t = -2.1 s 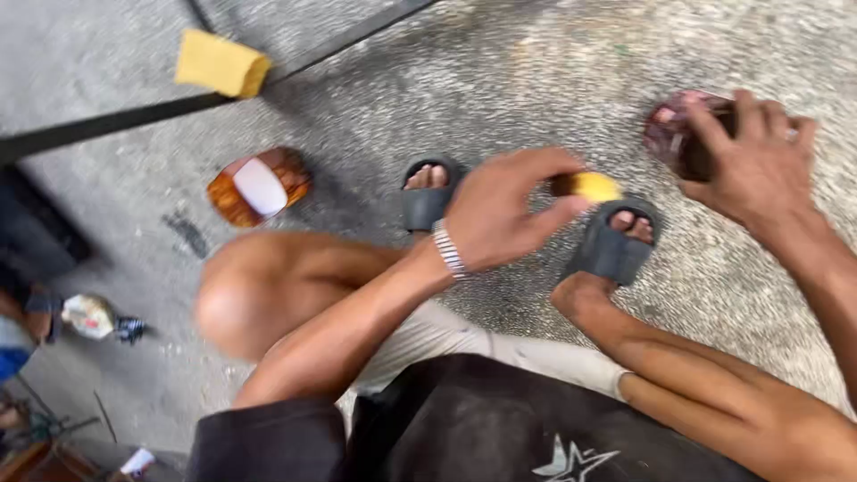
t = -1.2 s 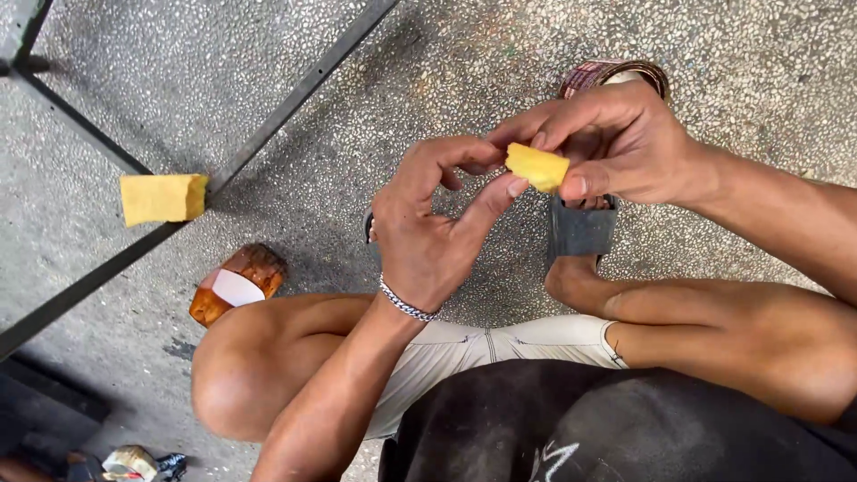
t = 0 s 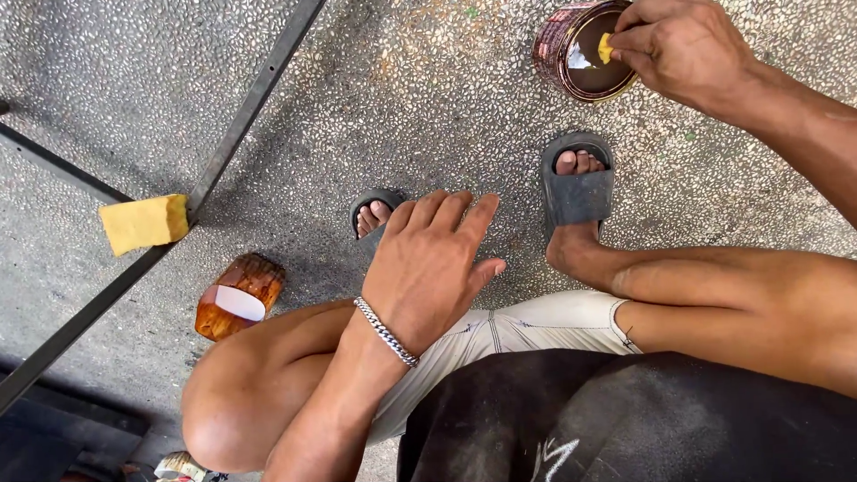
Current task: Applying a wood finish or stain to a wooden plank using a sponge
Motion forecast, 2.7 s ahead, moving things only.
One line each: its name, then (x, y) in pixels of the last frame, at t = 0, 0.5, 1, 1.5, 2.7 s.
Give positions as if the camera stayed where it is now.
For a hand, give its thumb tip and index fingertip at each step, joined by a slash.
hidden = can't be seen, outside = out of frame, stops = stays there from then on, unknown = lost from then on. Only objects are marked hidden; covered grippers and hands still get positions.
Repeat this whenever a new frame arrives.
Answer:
small yellow sponge piece: (607, 48) (596, 54) (599, 53) (614, 47) outside
right hand: (624, 51)/(613, 46) (612, 57)/(611, 57) (615, 59)/(611, 48) (632, 56)/(626, 40) outside

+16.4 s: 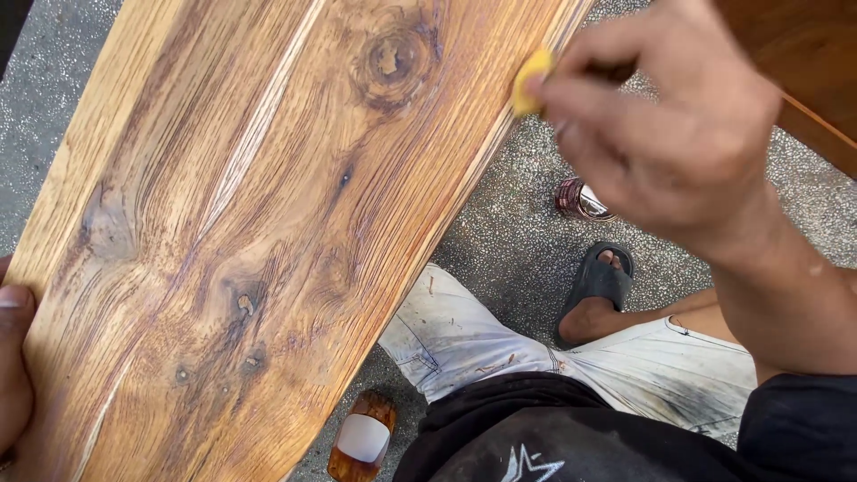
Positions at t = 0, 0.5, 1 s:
small yellow sponge piece: (532, 83) (565, 21) (499, 97)
right hand: (565, 66)/(551, 64) outside/(612, 26) (540, 100)/(514, 118)

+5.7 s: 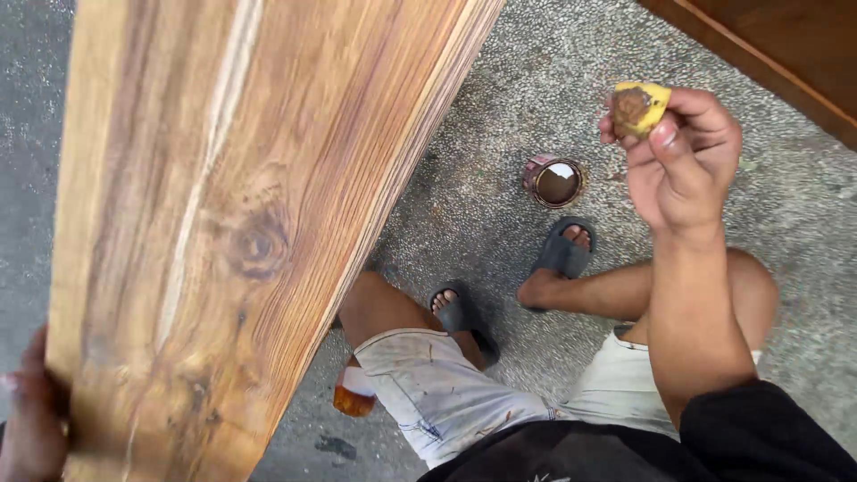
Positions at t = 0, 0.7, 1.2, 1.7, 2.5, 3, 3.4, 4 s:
small yellow sponge piece: (639, 108) outside outside hidden hidden outside outside outside
left hand: (16, 370)/(53, 323) (563, 423)/(471, 372) (541, 335)/(476, 305) (545, 338)/(484, 321) (550, 337)/(487, 320) (554, 333)/(491, 316) (561, 332)/(496, 314) (560, 327)/(493, 311)
right hand: (661, 135)/(669, 101) outside outside outside outside outside outside outside

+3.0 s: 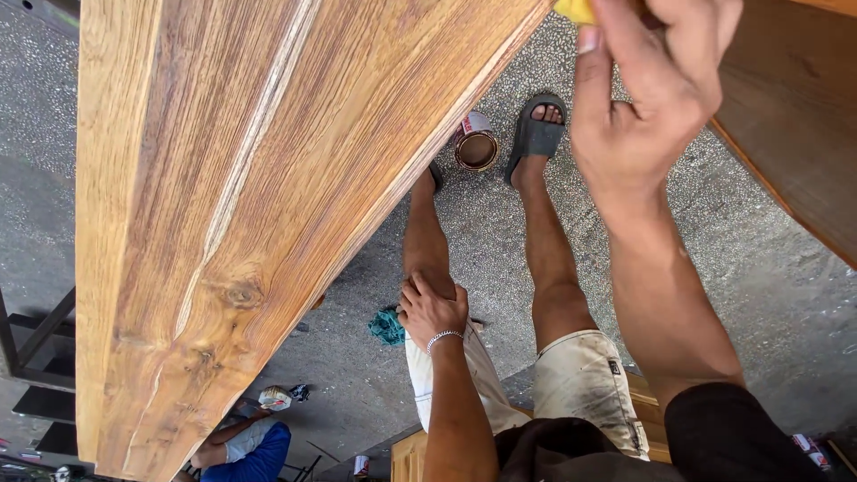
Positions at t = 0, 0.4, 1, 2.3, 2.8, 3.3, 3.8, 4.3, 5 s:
small yellow sponge piece: (574, 8) (537, 24) (512, 40) (383, 224) (375, 211) (336, 290) (342, 289) hidden hidden
left hand: (456, 288)/(414, 273) (461, 287)/(417, 271) (461, 284)/(416, 269) (459, 278)/(420, 265) (457, 277)/(418, 262) (415, 286)/(407, 269) (464, 281)/(420, 267) (461, 290)/(418, 278) (467, 289)/(423, 273)
right hand: (573, 46)/(562, 13) (543, 49)/(534, 16) (513, 77)/(494, 68) (406, 224)/(395, 226) (396, 215)/(386, 214) (372, 283)/(363, 283) (359, 299)/(354, 294) outside/(724, 1) (564, 17)/(560, 18)

